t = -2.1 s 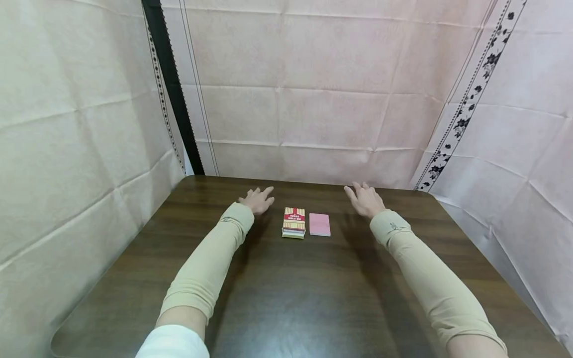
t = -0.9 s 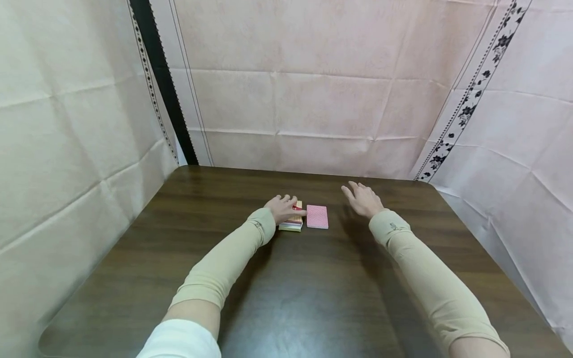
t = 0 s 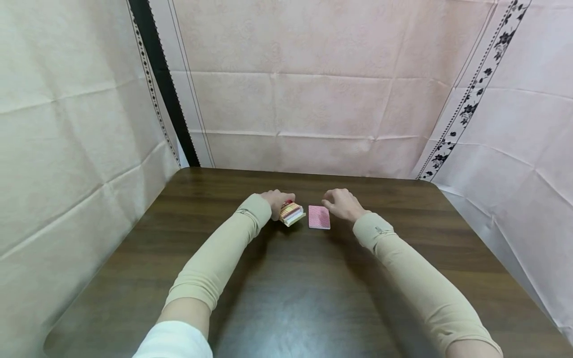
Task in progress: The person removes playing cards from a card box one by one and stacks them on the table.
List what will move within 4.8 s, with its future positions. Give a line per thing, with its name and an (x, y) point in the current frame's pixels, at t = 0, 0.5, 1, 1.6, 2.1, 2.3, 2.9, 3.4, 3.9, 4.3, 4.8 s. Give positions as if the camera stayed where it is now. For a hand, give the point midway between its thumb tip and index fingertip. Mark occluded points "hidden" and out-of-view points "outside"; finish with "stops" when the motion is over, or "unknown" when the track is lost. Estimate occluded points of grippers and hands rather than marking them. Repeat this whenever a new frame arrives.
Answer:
red and yellow card box: (290, 212) (289, 209) (286, 208) (281, 207) (282, 206) (280, 206) (271, 206) (270, 206) (271, 205) (274, 207) (276, 207)
pink-backed playing card: hidden hidden hidden (286, 211) (289, 212) (288, 211) (314, 205) (309, 212) (308, 211) (314, 215) (314, 215)
left hand: (281, 211) (282, 210) (280, 209) (273, 209) (274, 209) (271, 207) (261, 206) (261, 207) (262, 206) (264, 207) (267, 209)
right hand: (321, 200) (295, 211) (289, 214) (292, 215) (288, 219) (293, 220) (316, 207) (312, 214) (311, 215) (310, 212) (282, 213)

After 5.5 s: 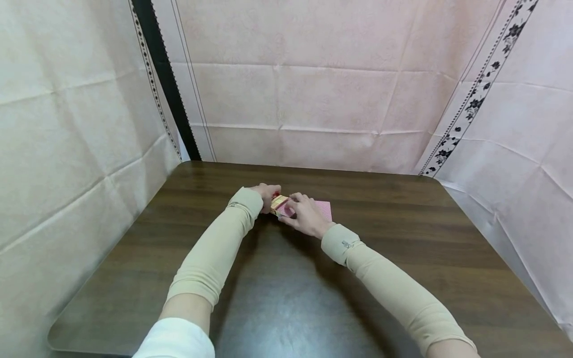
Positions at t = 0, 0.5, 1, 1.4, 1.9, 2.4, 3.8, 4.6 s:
pink-backed playing card: (286, 209) (292, 207) (318, 202) (313, 205) (312, 206) (317, 209) stops
pink-backed playing card: hidden hidden hidden hidden hidden hidden (289, 207) (315, 204)
right hand: (281, 215) (295, 214) (318, 204) (314, 207) (313, 209) (290, 206) (291, 211) (317, 208)

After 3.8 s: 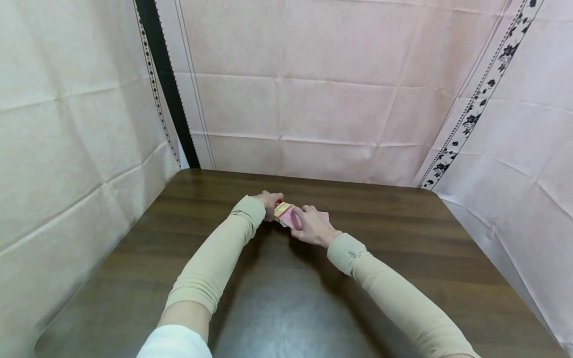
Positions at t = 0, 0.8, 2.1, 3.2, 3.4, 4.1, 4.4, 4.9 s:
pink-backed playing card: (291, 217) (316, 214) (312, 216) (321, 218) (321, 218) (321, 218) (321, 218) hidden
pink-backed playing card: hidden hidden hidden hidden (291, 209) (291, 213) (312, 204) (316, 212)
right hand: (290, 220) (316, 217) (311, 221) (285, 220) (285, 220) (292, 218) (309, 209) (314, 215)

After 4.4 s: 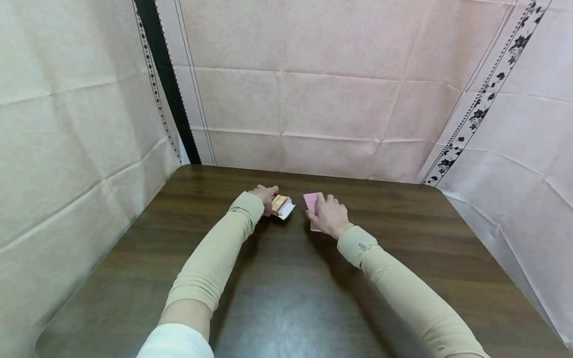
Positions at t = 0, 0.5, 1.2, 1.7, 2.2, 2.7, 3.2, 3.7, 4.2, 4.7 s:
pink-backed playing card: (313, 203) (317, 210) (313, 208) (322, 213) stops
pink-backed playing card: hidden hidden hidden hidden hidden hidden (291, 209) (290, 212) (294, 209) (309, 206)
right hand: (310, 206) (316, 212) (313, 216) (311, 215) (288, 211) (288, 217) (289, 216) (285, 218) (299, 217) (311, 211)

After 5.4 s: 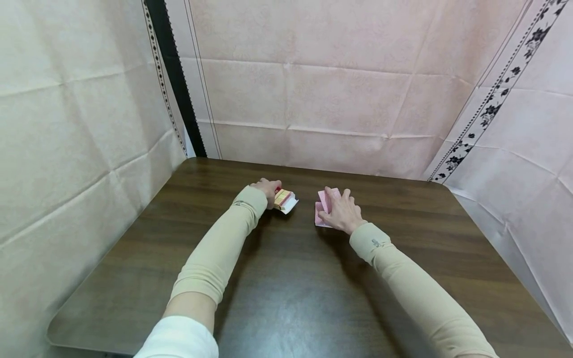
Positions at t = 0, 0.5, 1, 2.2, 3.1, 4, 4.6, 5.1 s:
pink-backed playing card: (329, 200) (329, 202) (321, 204) (316, 208) (327, 213) (327, 213) (327, 213) hidden
pink-backed playing card: hidden hidden hidden hidden (294, 203) (299, 209) (322, 207) (321, 209)
right hand: (321, 199) (323, 200) (323, 201) (318, 203) (291, 210) (299, 213) (322, 207) (321, 210)

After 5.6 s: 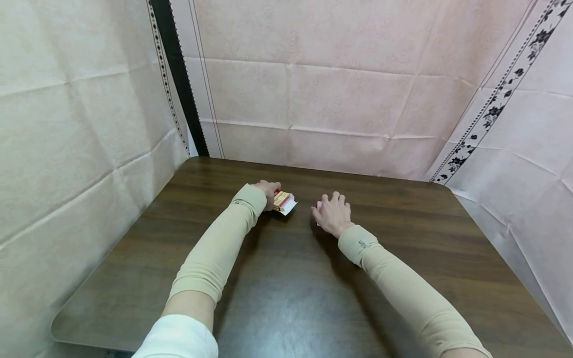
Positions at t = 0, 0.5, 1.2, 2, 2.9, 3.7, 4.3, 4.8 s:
pink-backed playing card: hidden hidden (291, 206) (292, 206) (322, 201) (323, 208) stops
right hand: (315, 205) (288, 211) (286, 213) (295, 212) (319, 204) (321, 208) (313, 202) (283, 211)

